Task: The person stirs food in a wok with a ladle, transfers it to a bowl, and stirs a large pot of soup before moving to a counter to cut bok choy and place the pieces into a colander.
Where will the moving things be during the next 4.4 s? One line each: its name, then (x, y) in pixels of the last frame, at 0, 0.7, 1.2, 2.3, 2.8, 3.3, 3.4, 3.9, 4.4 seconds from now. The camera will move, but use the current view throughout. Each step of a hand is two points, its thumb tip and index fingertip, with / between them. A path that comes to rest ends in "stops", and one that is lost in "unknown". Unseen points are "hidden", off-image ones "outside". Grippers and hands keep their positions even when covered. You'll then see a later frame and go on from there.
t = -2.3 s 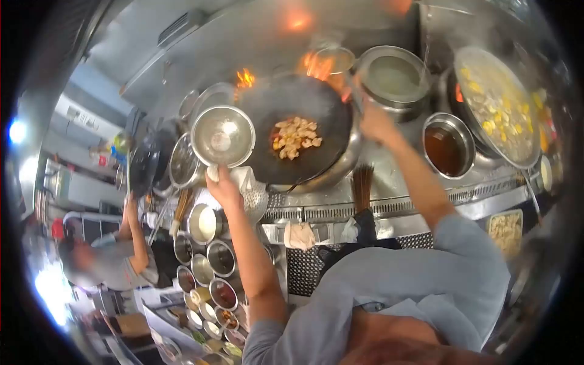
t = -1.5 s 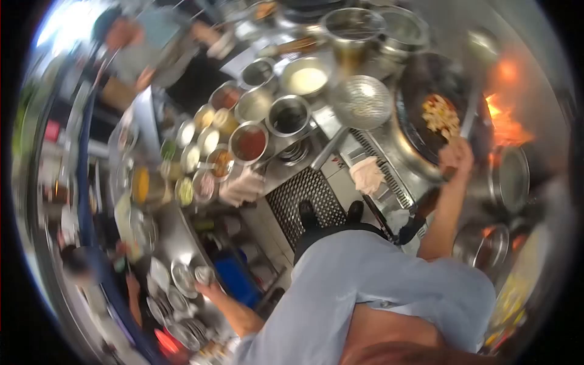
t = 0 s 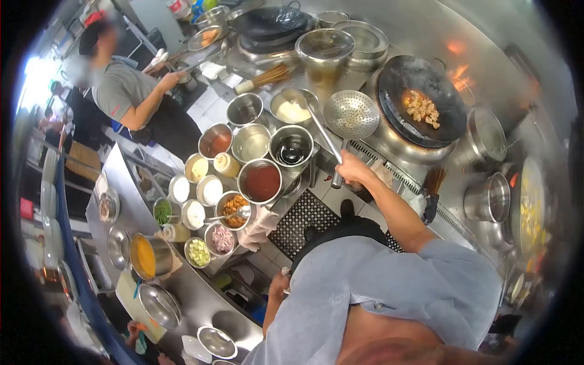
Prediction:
long steel wok ladle: (324, 135) (334, 127) (326, 134) (332, 121) (432, 124) (450, 141) (446, 144) (459, 137) (456, 136)
small white cloth: (286, 276) (278, 116) (281, 113) (272, 106) (349, 192) (405, 131) (402, 128) (413, 127) (416, 138)
left hand: (290, 274)/(288, 272) (278, 120)/(280, 119) (280, 117)/(281, 115) (273, 109)/(269, 99) (339, 176)/(349, 173) (407, 117)/(408, 122) (407, 120)/(407, 121) (411, 110)/(415, 118) (414, 131)/(416, 133)
right hand: (341, 167)/(343, 160) (359, 161)/(356, 153) (348, 170)/(347, 163) (347, 168)/(349, 165) (441, 163)/(435, 158) (450, 176)/(447, 172) (447, 176)/(444, 171) (462, 174)/(460, 165) (463, 169)/(462, 163)

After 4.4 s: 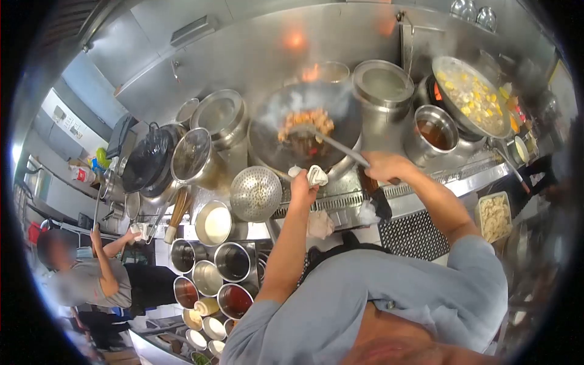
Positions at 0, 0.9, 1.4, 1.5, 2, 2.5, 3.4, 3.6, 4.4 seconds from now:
black wok: (306, 128) (308, 141) (309, 144) (308, 137) (308, 142) (301, 127) (301, 127) (301, 127) (304, 123)
long steel wok ladle: (339, 148) (344, 139) (342, 141) (344, 145) (344, 140) (322, 162) (243, 223) (245, 218) (333, 148)
small white cloth: (313, 175) (324, 211) (325, 212) (319, 196) (322, 207) (309, 202) (289, 280) (292, 259) (303, 171)
stir-fried food pieces: (306, 124) (297, 109) (296, 110) (300, 117) (299, 106) (299, 129) stops
left hand: (306, 172)/(309, 171) (315, 194)/(316, 192) (318, 195)/(318, 191) (314, 190)/(314, 187) (312, 192)/(311, 188) (295, 194)/(307, 193) (278, 277)/(292, 268) (280, 255)/(294, 249) (299, 163)/(303, 163)
right hand: (371, 171)/(366, 163) (375, 166)/(371, 154) (374, 167)/(370, 157) (379, 168)/(373, 156) (378, 176)/(372, 161) (342, 203)/(344, 196) (271, 231)/(268, 230) (274, 230)/(269, 228) (349, 179)/(350, 172)

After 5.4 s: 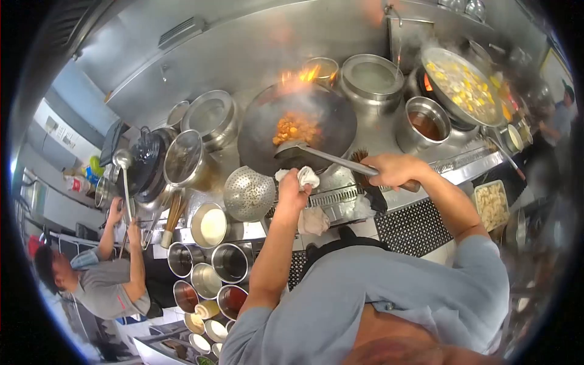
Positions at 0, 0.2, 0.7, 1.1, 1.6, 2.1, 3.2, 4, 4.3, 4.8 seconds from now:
long steel wok ladle: (342, 162) (330, 143) (362, 140) (345, 161) (339, 146) (336, 138) (315, 131) (336, 152) (329, 142) (352, 165)
small white cloth: (304, 177) (311, 196) (294, 167) (305, 177) (302, 185) (315, 204) (294, 168) (306, 182) (305, 181) (303, 177)
stir-fried food pieces: (297, 130) (291, 110) (291, 126) (294, 128) (295, 127) (289, 106) (293, 128) (296, 132) (295, 117) (292, 131)
left hand: (295, 168)/(300, 168) (304, 189)/(307, 187) (286, 158)/(293, 158) (297, 167)/(300, 166) (297, 179)/(298, 178) (303, 185)/(303, 183) (289, 161)/(292, 161) (300, 172)/(302, 169) (303, 178)/(304, 177) (297, 170)/(302, 168)
right hand: (372, 180)/(363, 171) (358, 167)/(353, 156) (383, 169)/(378, 157) (376, 179)/(372, 174) (371, 167)/(363, 158) (362, 161)/(355, 146) (328, 155)/(326, 152) (362, 173)/(352, 159) (355, 161)/(350, 151) (385, 185)/(375, 170)

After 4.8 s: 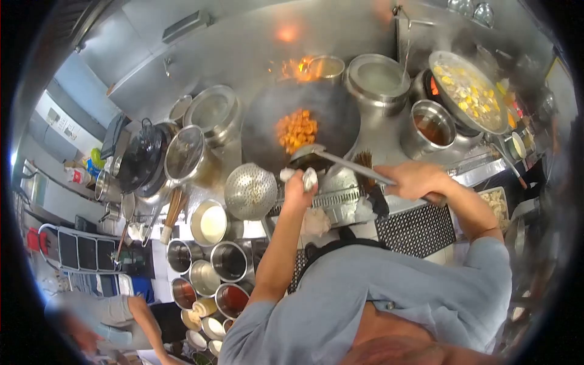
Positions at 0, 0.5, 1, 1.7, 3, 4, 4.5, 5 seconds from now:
black wok: (301, 128) (306, 136) (307, 122) (311, 132) (356, 362) (370, 343) (373, 341) (376, 328)
long steel wok ladle: (356, 168) (344, 140) (346, 140) (330, 186) outside outside (389, 330) (422, 300)
small white cloth: (306, 178) (314, 200) (309, 189) (308, 205) (404, 350) (412, 336) (416, 337) (413, 326)
stir-fried food pieces: (297, 130) (292, 108) (297, 111) (293, 145) outside outside stops
left hand: (300, 170)/(305, 169) (309, 190)/(312, 189) (307, 184)/(295, 176) (308, 194)/(311, 194) (402, 353)/(391, 351) (411, 339)/(402, 335) (413, 338)/(407, 336) (409, 328)/(407, 327)
right hand: (390, 191)/(380, 175) (363, 161)/(359, 151) (358, 155)/(360, 158) (356, 240)/(359, 231) outside outside (435, 321)/(429, 321) (452, 288)/(448, 288)

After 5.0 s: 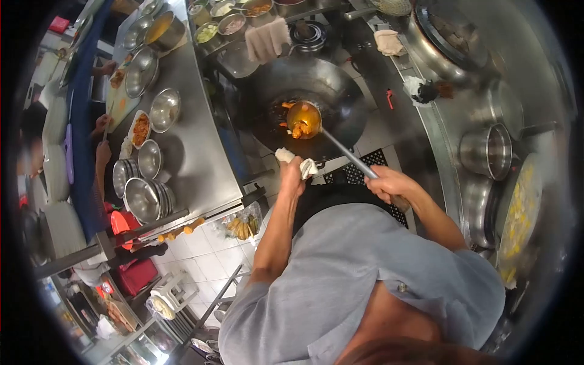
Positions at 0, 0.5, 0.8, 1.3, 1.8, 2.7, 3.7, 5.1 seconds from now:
black wok: (302, 108) (305, 114) (307, 110) (307, 120) (279, 104) (267, 100) (217, 96) (441, 30)
long steel wok ladle: (347, 153) (361, 131) (337, 139) (335, 148) (311, 151) (149, 124) (158, 121) (505, 101)
small white cloth: (302, 165) (296, 180) (304, 154) (297, 181) (275, 151) (252, 159) (214, 171) (395, 25)
left hand: (300, 159)/(300, 157) (294, 172)/(294, 168) (301, 149)/(300, 147) (295, 172)/(296, 171) (273, 148)/(266, 146) (245, 155)/(246, 150) (206, 165)/(206, 155) (402, 18)/(406, 22)
right hand: (372, 184)/(370, 181) (381, 168)/(379, 165) (358, 170)/(356, 168) (366, 173)/(361, 172) (341, 178)/(341, 176) (158, 133)/(162, 128) (171, 129)/(153, 117) (498, 104)/(509, 107)

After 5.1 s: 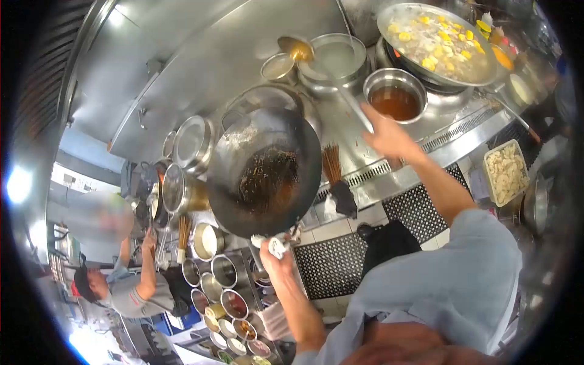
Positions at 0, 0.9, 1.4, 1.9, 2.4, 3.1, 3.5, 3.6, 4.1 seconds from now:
black wok: (265, 172) (252, 135) stops
long steel wok ladle: (347, 99) (341, 64) (297, 88) (261, 170) (273, 173) stops
small white cloth: (275, 245) (262, 256) (256, 261) (283, 275) (286, 217) (284, 229) stops
left hand: (266, 240)/(269, 233) (275, 273)/(277, 271) (254, 272)/(255, 255) (280, 278)/(282, 269) (296, 225)/(284, 213) (399, 304)/(408, 293) (376, 282)/(376, 280) (382, 271)/(385, 271) (428, 220)/(425, 224)
right hand: (364, 136)/(361, 107) (347, 73)/(347, 72) (299, 86)/(302, 89) (272, 188)/(273, 181) (312, 199)/(311, 204) (395, 227)/(405, 228) (454, 224)/(450, 225) (448, 216)/(439, 215) (517, 127)/(518, 119)

